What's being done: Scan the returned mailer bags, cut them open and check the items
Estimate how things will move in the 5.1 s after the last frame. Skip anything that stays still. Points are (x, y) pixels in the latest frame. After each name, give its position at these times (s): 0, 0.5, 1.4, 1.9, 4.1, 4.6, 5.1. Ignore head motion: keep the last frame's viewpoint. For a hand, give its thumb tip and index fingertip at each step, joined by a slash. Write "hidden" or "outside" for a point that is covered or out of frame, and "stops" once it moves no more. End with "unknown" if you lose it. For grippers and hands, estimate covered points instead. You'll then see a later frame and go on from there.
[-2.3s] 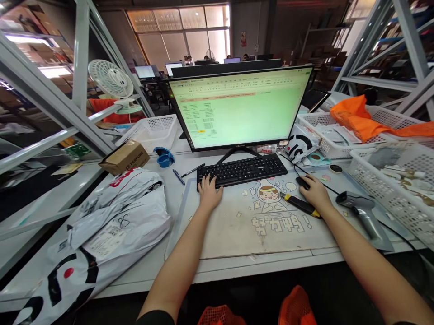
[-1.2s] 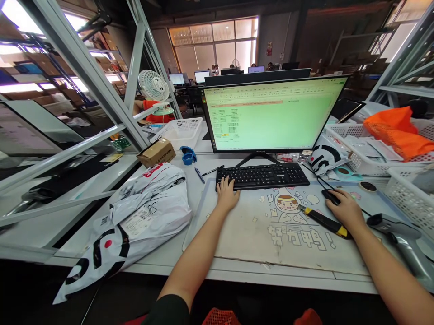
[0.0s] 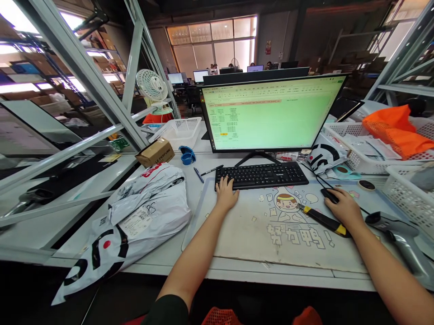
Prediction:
white mailer bag with black SF logo: (131, 226) (131, 226) (131, 226) (131, 226) (197, 239) stops
gray barcode scanner: (399, 237) (399, 237) (399, 237) (399, 237) (399, 252) (407, 244) (407, 244)
black computer mouse: (330, 196) (333, 194) (332, 195) (332, 195) (340, 202) stops
left hand: (237, 190)/(233, 180) (239, 191)/(234, 181) (240, 191)/(237, 181) (243, 192)/(237, 181) (174, 263)/(172, 261) unknown
right hand: (326, 197)/(326, 190) (329, 196)/(330, 188) (328, 197)/(330, 189) (328, 196)/(329, 189) (380, 250)/(381, 251) (299, 194)/(304, 186) (289, 190)/(294, 185)

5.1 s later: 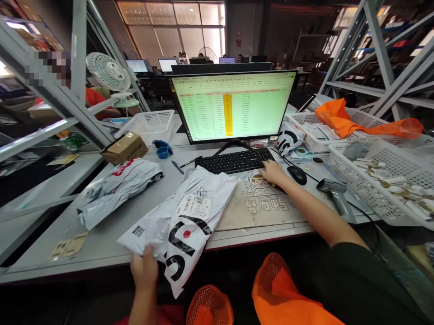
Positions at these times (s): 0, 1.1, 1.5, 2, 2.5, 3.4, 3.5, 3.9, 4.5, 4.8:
white mailer bag with black SF logo: (184, 221) (226, 201) (215, 202) (220, 205) (204, 202) (221, 214) (221, 214) (223, 218) (212, 227) (213, 247)
black and yellow utility knife: hidden (233, 198) (244, 192) (230, 197) (295, 177) (291, 193) stops
left hand: (148, 241)/(154, 241) (193, 212)/(192, 207) (194, 190)/(182, 206) (202, 202)/(197, 211) (199, 188)/(191, 188) (213, 193)/(207, 198) (213, 194)/(205, 199) (214, 201)/(204, 207) (185, 200)/(175, 209) (212, 216)/(207, 225)
right hand: (260, 170)/(264, 167) (236, 204)/(232, 195) (244, 199)/(242, 190) (231, 205)/(226, 190) (294, 178)/(294, 173) (247, 211)/(242, 211) (251, 213)/(246, 214) (248, 213)/(248, 215) (252, 249)/(257, 252) (249, 246)/(234, 237)

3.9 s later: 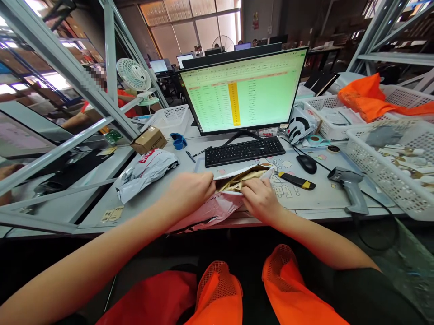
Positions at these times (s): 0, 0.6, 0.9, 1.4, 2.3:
white mailer bag with black SF logo: (220, 197) (213, 205) (212, 220) stops
left hand: (211, 181)/(203, 186) (189, 180)/(181, 186) (210, 194)/(206, 201) (193, 219)/(188, 210) (181, 202)/(193, 208)
right hand: (242, 193)/(242, 195) (249, 227)/(255, 231) (245, 224)/(231, 215) (232, 206)/(226, 203) (259, 216)/(245, 199)

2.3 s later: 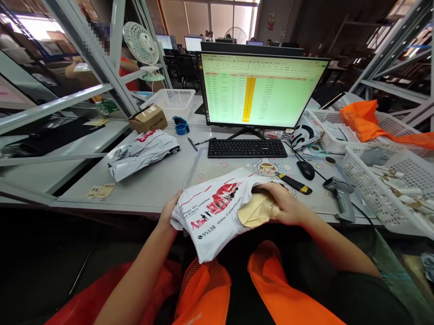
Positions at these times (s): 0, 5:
gray barcode scanner: (340, 196) (302, 175)
left hand: (188, 187)/(197, 195) (223, 169)/(220, 170)
right hand: (267, 210)/(255, 193) (297, 184)/(299, 183)

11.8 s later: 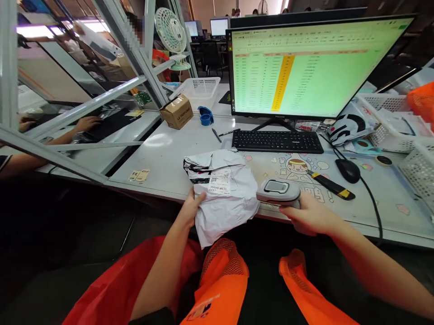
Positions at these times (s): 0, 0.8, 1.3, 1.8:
crumpled white mailer bag with red print: (222, 191) (214, 199) (202, 202) (193, 195)
gray barcode scanner: (285, 197) (390, 199) (400, 203) (400, 203)
black and yellow utility knife: (332, 186) (332, 186) (323, 176) (316, 167)
left hand: (204, 189)/(203, 184) (194, 200)/(192, 198) (175, 201)/(174, 203) (161, 193)/(160, 200)
right hand: (280, 208)/(276, 202) (386, 193)/(390, 201) (298, 152)/(300, 146) (307, 166)/(313, 160)

